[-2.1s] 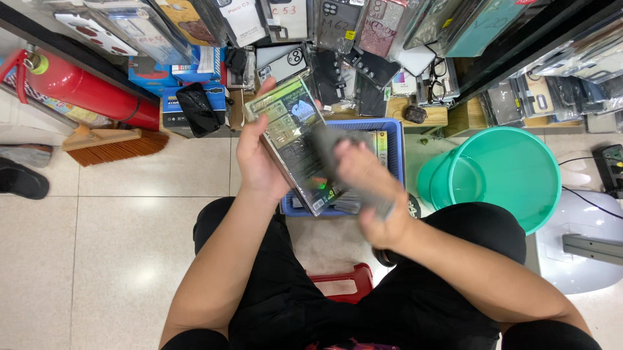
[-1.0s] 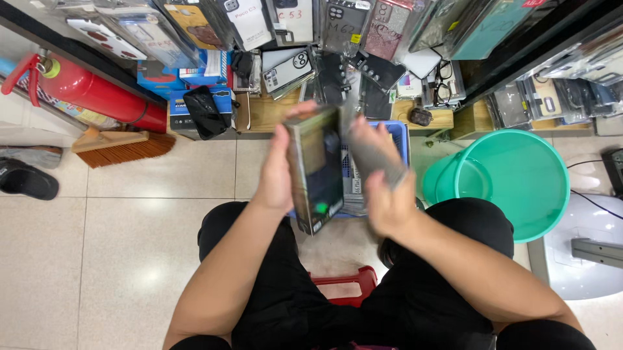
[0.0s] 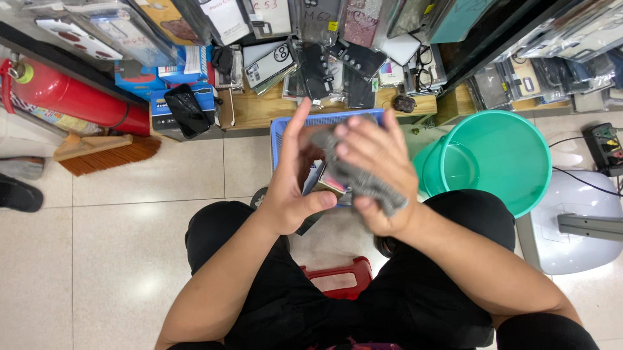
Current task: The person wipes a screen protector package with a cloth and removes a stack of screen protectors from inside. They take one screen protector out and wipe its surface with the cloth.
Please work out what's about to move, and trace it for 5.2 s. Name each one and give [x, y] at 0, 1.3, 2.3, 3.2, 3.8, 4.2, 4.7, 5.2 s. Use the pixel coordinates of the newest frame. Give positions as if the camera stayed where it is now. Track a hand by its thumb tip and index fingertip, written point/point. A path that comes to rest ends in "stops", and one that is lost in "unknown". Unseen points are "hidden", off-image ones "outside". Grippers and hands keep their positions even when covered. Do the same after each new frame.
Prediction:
shiny screen protector box: [323, 185] [263, 137] [270, 134] [284, 106] [262, 87] [303, 110] [265, 101] [258, 100]
gray cloth: [358, 175] [298, 186] [349, 130] [364, 139] [334, 156] [384, 107] [349, 142] [354, 138]
left hand: [337, 203]/[303, 104] [203, 98]/[228, 72] [205, 102]/[245, 87] [297, 116]/[297, 122] [251, 105]/[272, 102] [317, 132]/[307, 115] [294, 120]/[274, 104] [297, 123]/[262, 103]
right hand: [361, 209]/[335, 149] [288, 240]/[270, 194] [375, 102]/[367, 118] [378, 128]/[370, 108] [360, 118]/[341, 127] [414, 100]/[387, 87] [358, 148]/[347, 109] [367, 132]/[339, 100]

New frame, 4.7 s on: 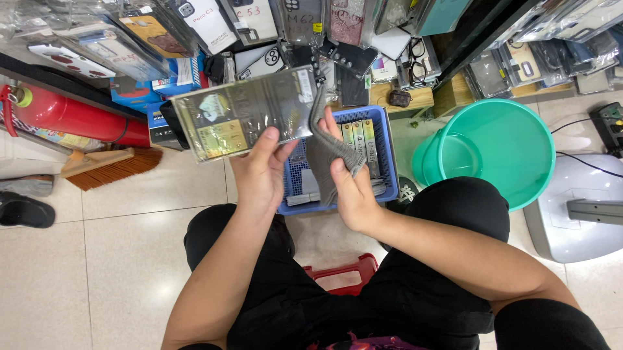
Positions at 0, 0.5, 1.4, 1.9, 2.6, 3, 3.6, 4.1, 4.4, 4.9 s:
shiny screen protector box: [247, 114] [242, 112] [265, 139] [323, 183] [295, 156] [301, 156] [300, 159] [313, 158] [311, 131] [311, 138]
gray cloth: [329, 151] [334, 147] [290, 188] [324, 127] [517, 189] [493, 213] [492, 208] hidden hidden hidden
left hand: [276, 130]/[257, 116] [281, 132]/[248, 114] [217, 129]/[258, 100] [297, 138]/[336, 131] [264, 139]/[302, 112] [266, 135]/[301, 109] [303, 154]/[303, 117] [312, 168]/[298, 128] [331, 163]/[285, 96] [316, 155]/[296, 106]
right hand: [339, 156]/[328, 116] [346, 140]/[320, 107] [299, 239]/[266, 200] [320, 158]/[309, 102] [558, 181]/[537, 165] [490, 211]/[484, 216] [504, 222]/[518, 232] [330, 143]/[323, 109] [322, 129]/[326, 116] [324, 136]/[327, 131]

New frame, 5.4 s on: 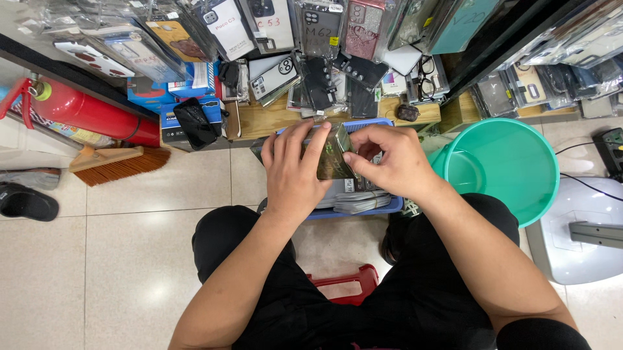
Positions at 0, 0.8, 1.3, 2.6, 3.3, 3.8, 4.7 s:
shiny screen protector box: [334, 153] [339, 157] [315, 144] [332, 115] [261, 108] [286, 93] [308, 155]
stack of white sleeved screen protectors: hidden hidden hidden hidden [365, 102] [423, 71] [408, 87]
left hand: [322, 169]/[328, 122] [350, 185]/[331, 140] [333, 174]/[289, 106] [308, 151]/[293, 133] [215, 117]/[220, 121] [270, 135]/[266, 131] [311, 173]/[293, 171]
right hand: [348, 155]/[350, 148] [372, 127]/[371, 95] [338, 170]/[345, 160] [401, 91]/[392, 76] [385, 88]/[381, 86] [461, 67]/[458, 64] [445, 77]/[440, 71]

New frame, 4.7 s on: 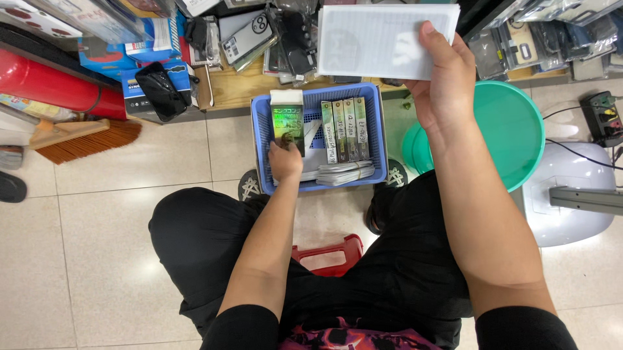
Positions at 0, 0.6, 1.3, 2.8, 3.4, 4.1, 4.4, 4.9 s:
shiny screen protector box: [287, 124] [288, 126] [282, 169] hidden hidden hidden hidden hidden
stack of white sleeved screen protectors: [386, 42] [368, 49] [336, 123] [275, 99] [279, 118] [283, 103] [277, 101] [288, 101]
left hand: [290, 144]/[272, 142] [312, 150]/[276, 129] [302, 93]/[341, 116] [262, 131]/[258, 86] [270, 153]/[252, 102] [259, 140]/[246, 92] [250, 136]/[237, 86] [259, 138]/[247, 92]
right hand: [426, 27]/[422, 21] [403, 32]/[402, 27] [350, 97]/[349, 86] [307, 113]/[299, 118] [317, 135]/[304, 135] [321, 120]/[308, 119] [323, 117]/[308, 115] [341, 123]/[327, 117]

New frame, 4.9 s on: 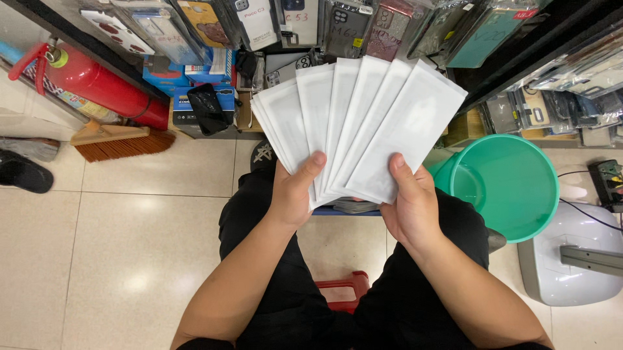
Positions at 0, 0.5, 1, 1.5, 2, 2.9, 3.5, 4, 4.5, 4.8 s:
stack of white sleeved screen protectors: [350, 128] [353, 131] [356, 128] [355, 124] [356, 122] [329, 153] [341, 125] [372, 149] [362, 148] [364, 154]
left hand: [322, 157]/[314, 117] [317, 154]/[313, 120] [311, 148]/[308, 119] [300, 142]/[300, 117] [268, 141]/[293, 112] [332, 145]/[324, 139] [377, 147]/[319, 107] [365, 157]/[359, 143] [361, 162]/[353, 153] [362, 170]/[350, 162]
right hand: [395, 152]/[381, 146] [404, 158]/[385, 150] [412, 154]/[394, 146] [419, 152]/[398, 146] [421, 151]/[402, 144] [348, 175]/[372, 138] [346, 152]/[350, 146] [363, 157]/[374, 145] [361, 163]/[369, 155] [367, 165]/[374, 159]

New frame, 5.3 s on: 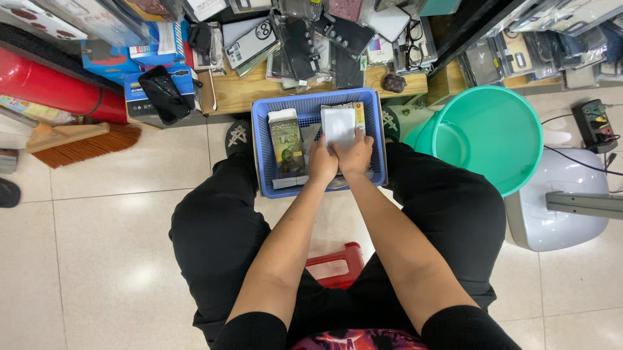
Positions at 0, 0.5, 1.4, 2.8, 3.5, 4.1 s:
stack of white sleeved screen protectors: [339, 128] [338, 129] [309, 104] stops
single white sleeve: hidden hidden [324, 75] [265, 107] [340, 163] [349, 191]
black glass screen protector: hidden hidden hidden [245, 24] [341, 78] [371, 80]
left hand: [332, 146]/[322, 134] [333, 146]/[324, 135] [296, 50]/[278, 53] [210, 83]/[306, 90] [309, 120]/[377, 140] [332, 153]/[393, 173]
right hand: [334, 143]/[357, 129] [337, 147]/[362, 124] [323, 83]/[325, 81] [290, 153]/[276, 147] [384, 66]/[315, 45] outside/[375, 7]

